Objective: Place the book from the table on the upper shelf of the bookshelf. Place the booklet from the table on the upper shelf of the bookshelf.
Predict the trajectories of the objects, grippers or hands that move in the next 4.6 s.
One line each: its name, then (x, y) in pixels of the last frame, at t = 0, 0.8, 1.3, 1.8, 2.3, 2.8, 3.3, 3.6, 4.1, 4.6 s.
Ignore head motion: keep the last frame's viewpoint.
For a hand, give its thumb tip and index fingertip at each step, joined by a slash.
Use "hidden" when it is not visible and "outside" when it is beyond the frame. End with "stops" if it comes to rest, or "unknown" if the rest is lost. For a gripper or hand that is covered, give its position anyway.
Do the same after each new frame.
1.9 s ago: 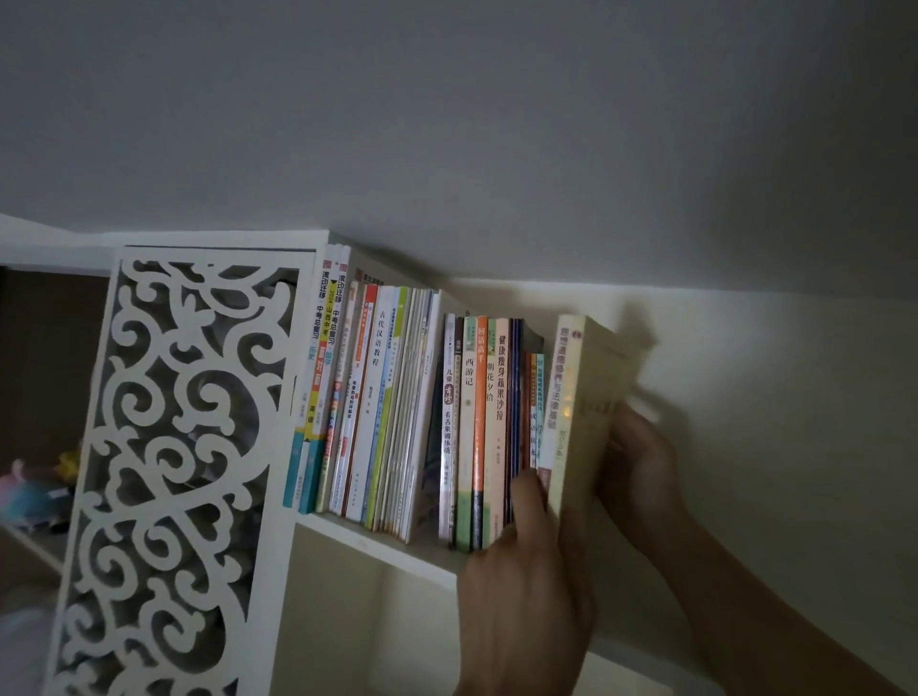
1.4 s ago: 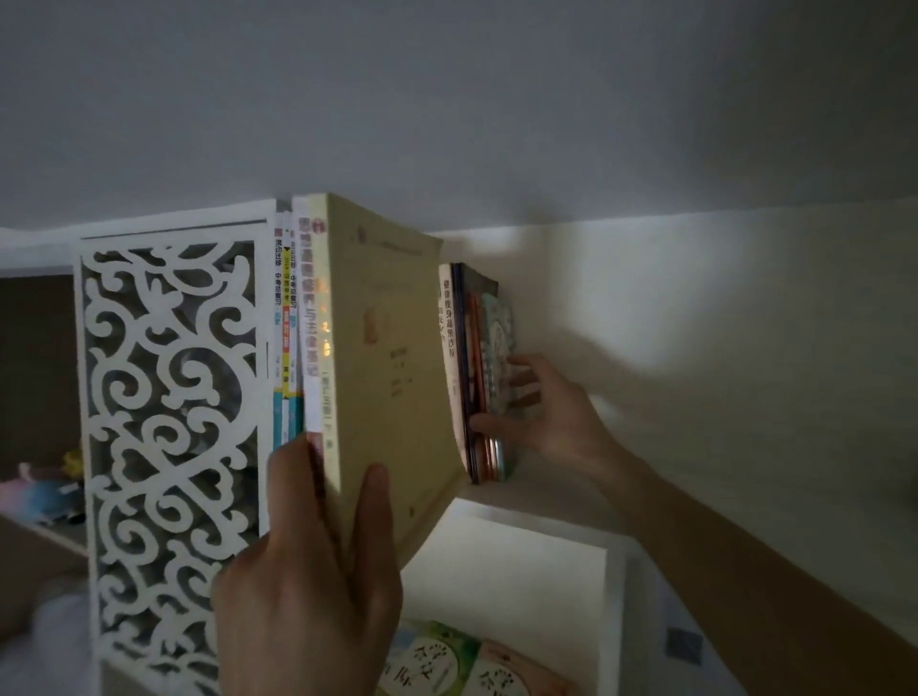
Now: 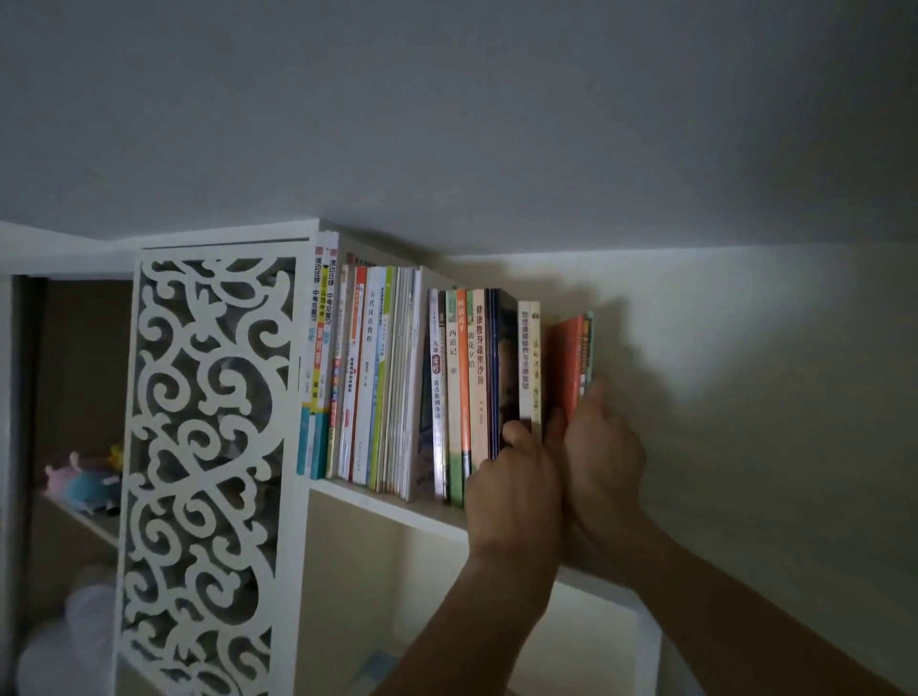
pair of cream paperback books: (528, 376) (510, 387) (507, 474) stops
small red and teal books: (571, 370) (542, 409) (541, 469) stops
left hand: (544, 454)/(531, 408) (522, 493)/(501, 416) (519, 576)/(478, 507) outside outside outside outside outside outside outside
right hand: (557, 403)/(578, 398) (519, 492)/(546, 443) outside/(619, 657) outside outside outside outside outside outside/(497, 685) outside

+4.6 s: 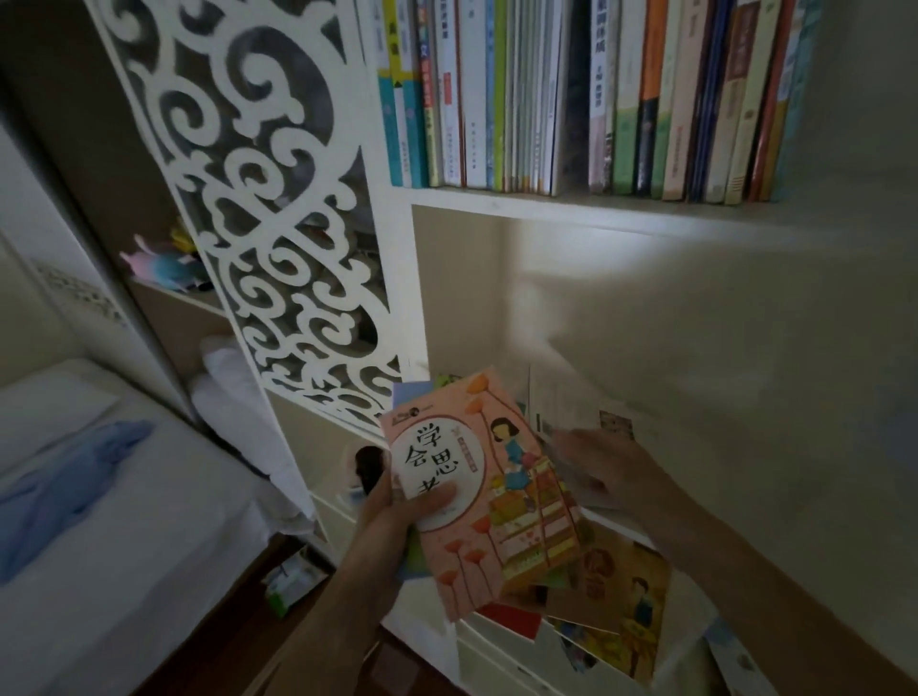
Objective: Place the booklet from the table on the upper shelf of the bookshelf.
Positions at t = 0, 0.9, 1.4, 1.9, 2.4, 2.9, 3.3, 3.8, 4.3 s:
stack of children's books with pink cover on top: (478, 491) (626, 384) (673, 341) (791, 231) outside outside outside (806, 116) (806, 116)
stack of small illustrated booklets: (588, 423) (588, 423) (588, 423) (588, 423) (588, 423) (588, 423) (588, 423) (588, 423) (564, 444)
left hand: (460, 495)/(446, 460) (598, 400)/(585, 370) unknown
right hand: (544, 442)/(544, 439) (658, 392)/(672, 349) unknown

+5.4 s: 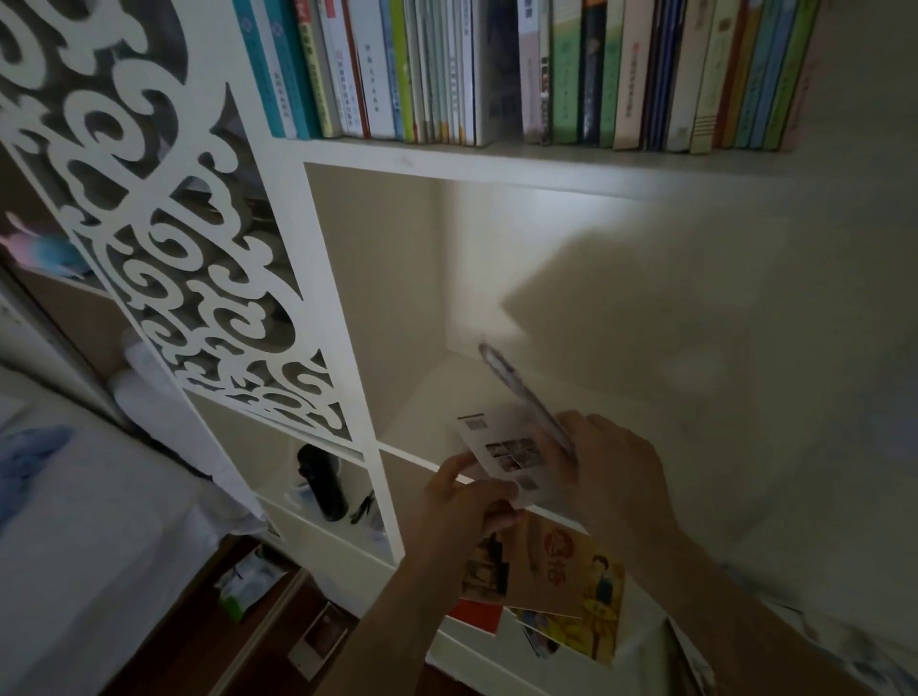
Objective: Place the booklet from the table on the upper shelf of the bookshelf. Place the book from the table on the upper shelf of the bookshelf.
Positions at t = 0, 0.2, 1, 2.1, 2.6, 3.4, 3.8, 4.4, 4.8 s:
stack of small illustrated booklets: (516, 438) (501, 464) (521, 388) (537, 401) (550, 410) (705, 243) outside outside outside
left hand: (514, 493)/(501, 464) (503, 523)/(506, 498) (488, 411)/(451, 365) (514, 397)/(509, 384) (541, 409)/(493, 350) (600, 298)/(552, 239) outside (912, 30)/outside outside
right hand: (535, 437)/(557, 441) (517, 523)/(540, 479) (554, 382)/(587, 384) (576, 413)/(589, 383) (588, 426)/(606, 383) (885, 295)/outside outside outside (819, 51)/(836, 46)

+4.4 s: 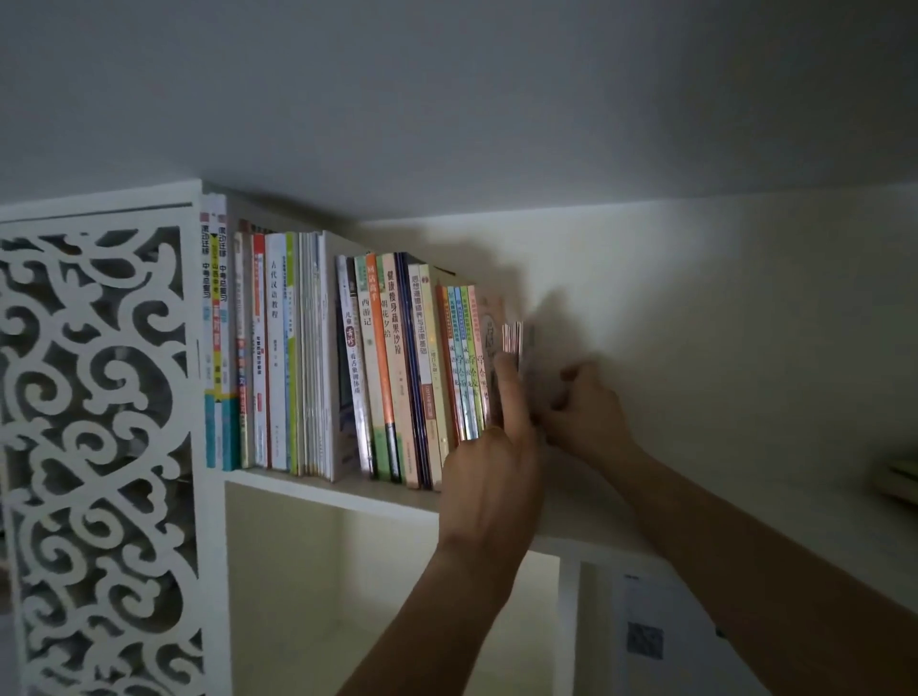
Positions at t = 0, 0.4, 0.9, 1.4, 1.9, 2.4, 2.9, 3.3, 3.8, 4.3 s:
stack of small illustrated booklets: (512, 366) (506, 375) (520, 402) stops
blue and white exam textbook: hidden hidden outside outside outside outside outside outside outside (766, 573)
left hand: (526, 442)/(489, 358) (509, 436)/(482, 371) (605, 495)/(566, 475) outside outside outside outside outside (782, 443)/(840, 434) (691, 572)/(687, 548)
right hand: (518, 411)/(558, 382) (519, 430)/(531, 426) (596, 488)/(605, 453) outside outside outside outside outside outside (876, 473)/(810, 495)

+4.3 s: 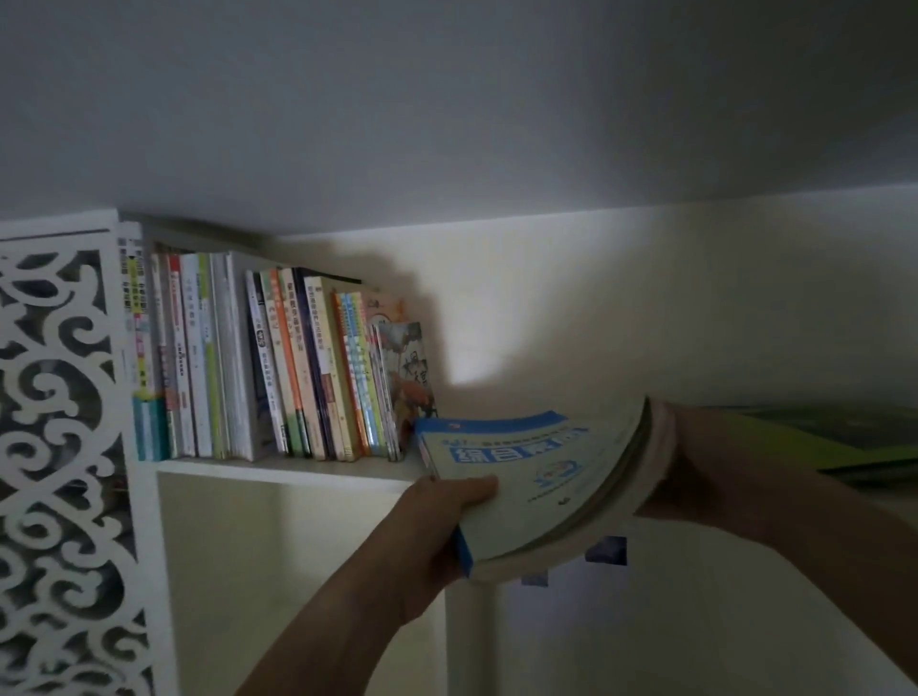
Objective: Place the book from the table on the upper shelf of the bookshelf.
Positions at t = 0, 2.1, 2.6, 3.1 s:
blue and white exam textbook: (542, 481) hidden outside (48, 347)
bunch of tall upright workbooks: (189, 352) (218, 333) (262, 336) (262, 337)
right hand: (613, 409)/(585, 430) (145, 466)/(142, 430) (191, 478)/(196, 452) (202, 482)/(195, 442)

